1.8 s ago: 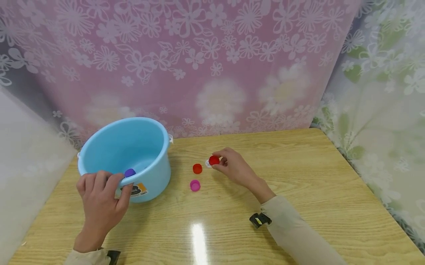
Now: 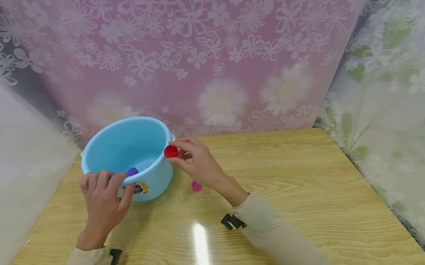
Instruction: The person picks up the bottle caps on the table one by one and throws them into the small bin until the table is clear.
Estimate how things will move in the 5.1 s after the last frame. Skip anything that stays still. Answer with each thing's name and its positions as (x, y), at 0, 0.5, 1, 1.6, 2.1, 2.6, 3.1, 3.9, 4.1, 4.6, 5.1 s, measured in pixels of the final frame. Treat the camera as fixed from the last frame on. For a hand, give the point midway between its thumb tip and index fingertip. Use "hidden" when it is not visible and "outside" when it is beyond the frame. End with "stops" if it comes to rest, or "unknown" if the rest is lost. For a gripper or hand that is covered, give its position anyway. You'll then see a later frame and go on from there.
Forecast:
dark red bottle cap: (171, 152) (156, 155) (148, 158) (144, 160) (145, 160) hidden hidden hidden hidden hidden hidden
right hand: (174, 153) (160, 157) (151, 159) (148, 161) (149, 161) (151, 162) (168, 153) (212, 155) (214, 159) (215, 163) (215, 165)

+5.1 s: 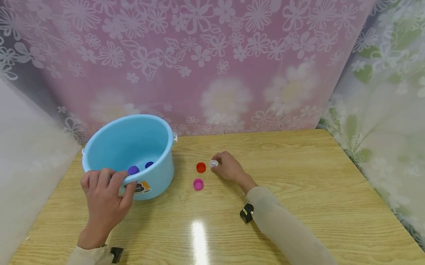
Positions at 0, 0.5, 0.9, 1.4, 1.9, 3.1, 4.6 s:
white bottle cap: (214, 163) (214, 163) (214, 164) (217, 156) (211, 146) (171, 145) (151, 153)
right hand: (217, 164) (216, 165) (216, 165) (219, 155) (214, 144) (174, 145) (156, 154)

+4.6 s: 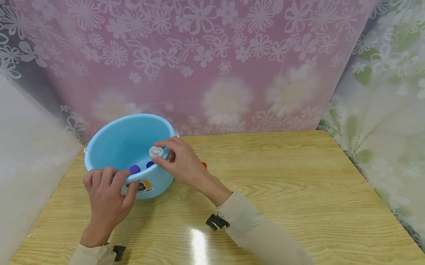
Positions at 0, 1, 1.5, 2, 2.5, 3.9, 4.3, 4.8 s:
orange-red bottle cap: (204, 166) (204, 166) (204, 166) (204, 166) (203, 167) (203, 167) (205, 158) (202, 147)
right hand: (159, 153) (171, 149) (192, 150) (205, 162) (207, 167) (207, 168) (209, 161) (206, 149)

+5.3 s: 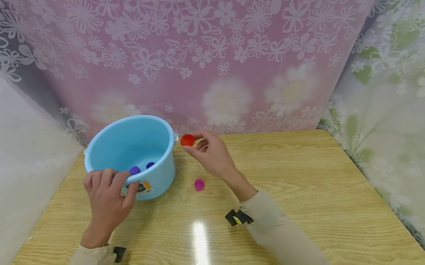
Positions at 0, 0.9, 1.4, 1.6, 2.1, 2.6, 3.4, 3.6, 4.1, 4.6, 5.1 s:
orange-red bottle cap: (188, 141) (160, 152) (155, 154) (153, 154) (152, 155) hidden hidden hidden hidden hidden hidden
right hand: (192, 144) (165, 155) (160, 157) (158, 157) (159, 157) (161, 157) (181, 154) (187, 160) (197, 180) (202, 183) (201, 185)

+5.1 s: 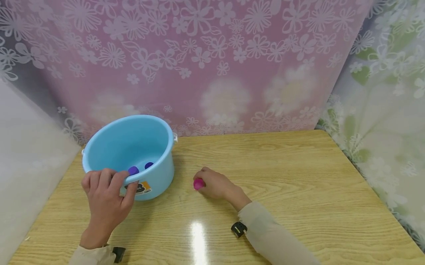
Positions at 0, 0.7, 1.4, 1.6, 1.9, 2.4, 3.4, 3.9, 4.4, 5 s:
pink bottle cap: (199, 183) (202, 187) (202, 188) (201, 184) (200, 172) (200, 152) (169, 146) (163, 150) stops
right hand: (201, 185) (203, 189) (203, 188) (203, 184) (202, 171) (201, 151) (171, 144) (164, 148) stops

